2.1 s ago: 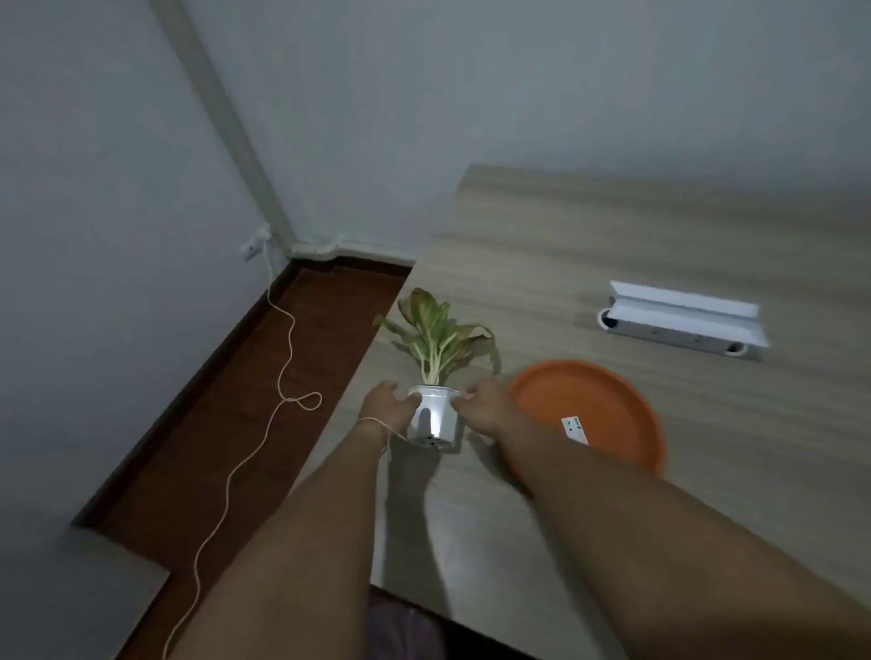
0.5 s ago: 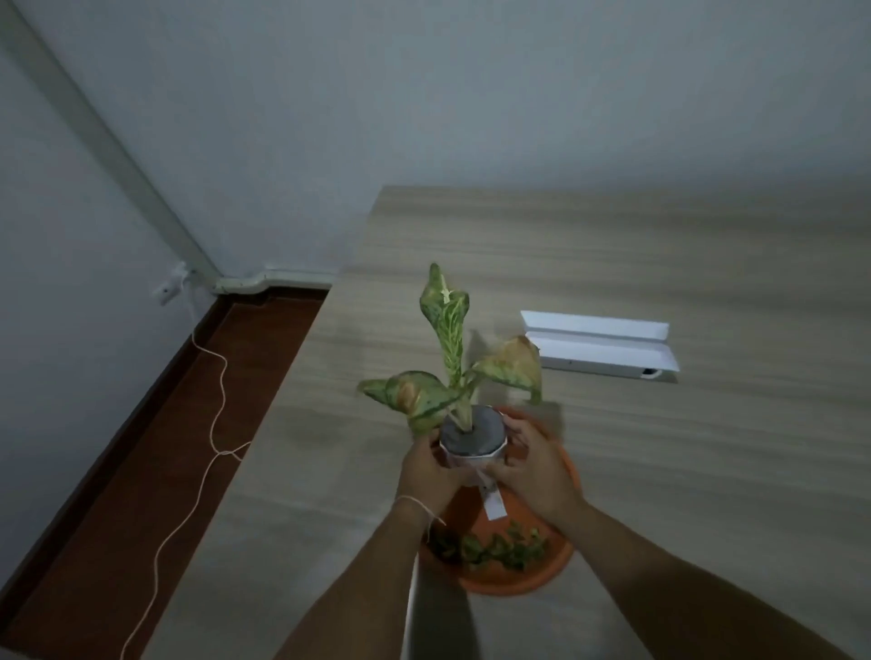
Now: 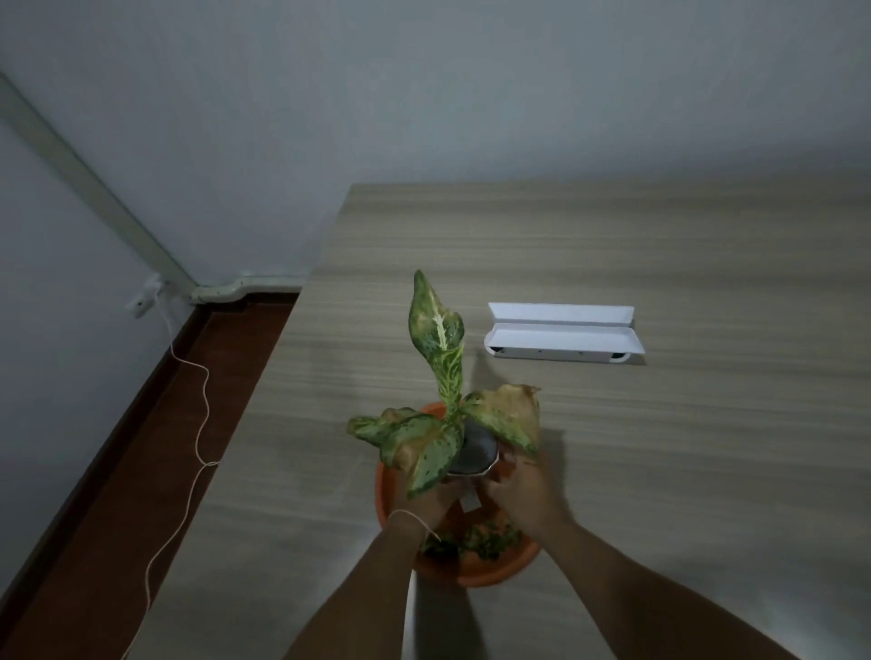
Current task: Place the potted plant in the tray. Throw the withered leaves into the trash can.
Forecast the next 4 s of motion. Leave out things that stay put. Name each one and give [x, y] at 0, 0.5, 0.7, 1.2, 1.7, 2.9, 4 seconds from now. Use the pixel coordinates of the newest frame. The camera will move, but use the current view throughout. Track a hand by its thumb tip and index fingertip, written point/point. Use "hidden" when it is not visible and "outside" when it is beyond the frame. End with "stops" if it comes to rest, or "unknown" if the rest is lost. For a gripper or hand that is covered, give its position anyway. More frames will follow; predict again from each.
bunch of withered leaf scraps: [444, 544] [444, 544] [444, 544] hidden hidden outside outside
bunch of withered leaf scraps: [482, 540] [482, 540] [482, 540] [474, 531] [466, 521] outside outside
right hand: [469, 484]/[472, 452] [492, 519]/[505, 492] [460, 557]/[463, 522] [443, 550]/[448, 536] [468, 517]/[459, 513] outside outside

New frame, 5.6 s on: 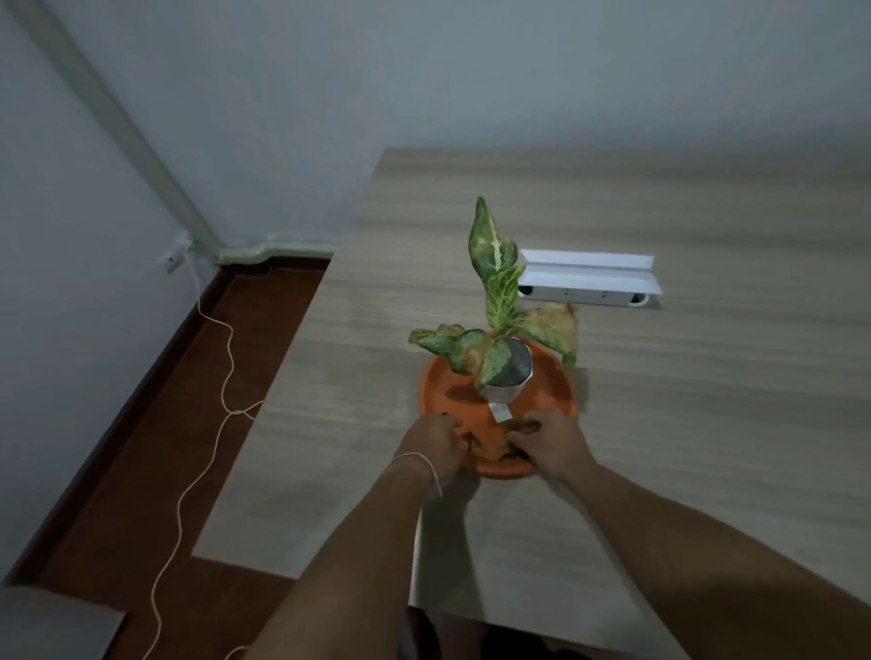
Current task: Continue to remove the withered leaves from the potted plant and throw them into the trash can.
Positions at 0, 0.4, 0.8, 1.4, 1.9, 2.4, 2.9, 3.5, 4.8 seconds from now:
small clump of withered leaves: [506, 446] [512, 440] [506, 440] [492, 436] [478, 414] [372, 464] [230, 657] outside hidden
left hand: [464, 445]/[460, 431] [485, 453]/[466, 429] [493, 440]/[484, 435] [479, 429]/[481, 430] [451, 419]/[457, 423] [332, 497]/[339, 493] outside outside outside
right hand: [511, 436]/[512, 435] [514, 450]/[516, 436] [501, 441]/[502, 424] [505, 441]/[499, 445] [487, 419]/[482, 423] [383, 466]/[376, 479] [233, 659]/outside outside [275, 634]/[281, 655]

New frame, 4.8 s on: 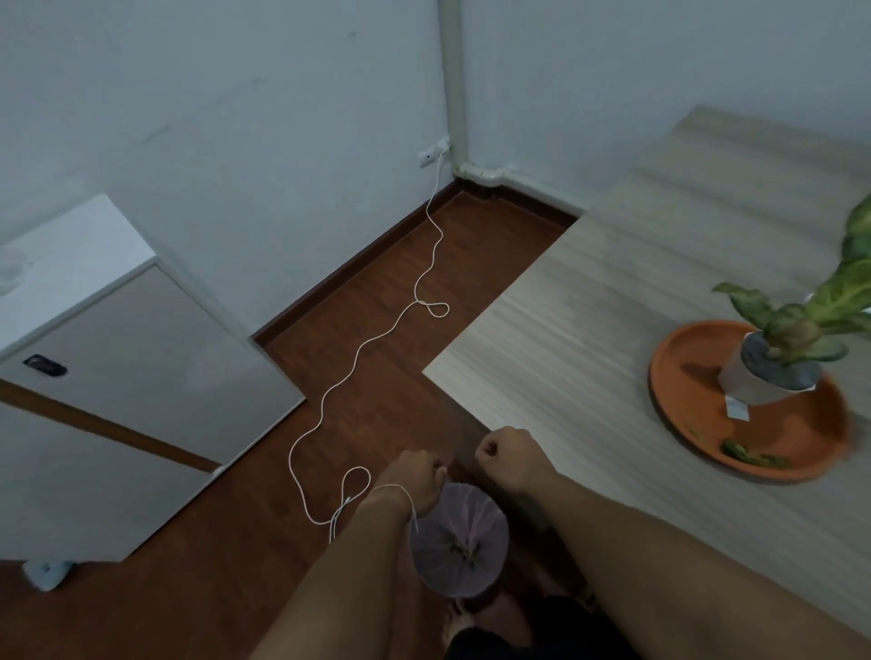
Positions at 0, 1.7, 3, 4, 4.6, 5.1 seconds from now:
withered leaf pieces: [738, 450] hidden [708, 411] [436, 446] [402, 486] [415, 478]
withered leaf pieces: [772, 461] hidden hidden [484, 425] [426, 470] [438, 474]
left hand: [443, 466]/[438, 471] [752, 440]/[741, 434] [713, 400]/[699, 372] [429, 455]/[432, 454] [397, 495]/[401, 490] [407, 486]/[414, 480]
right hand: [485, 455]/[486, 471] [736, 469]/[748, 449] [787, 431]/[779, 428] [491, 427]/[490, 429] [436, 469]/[432, 470] [441, 472]/[451, 477]

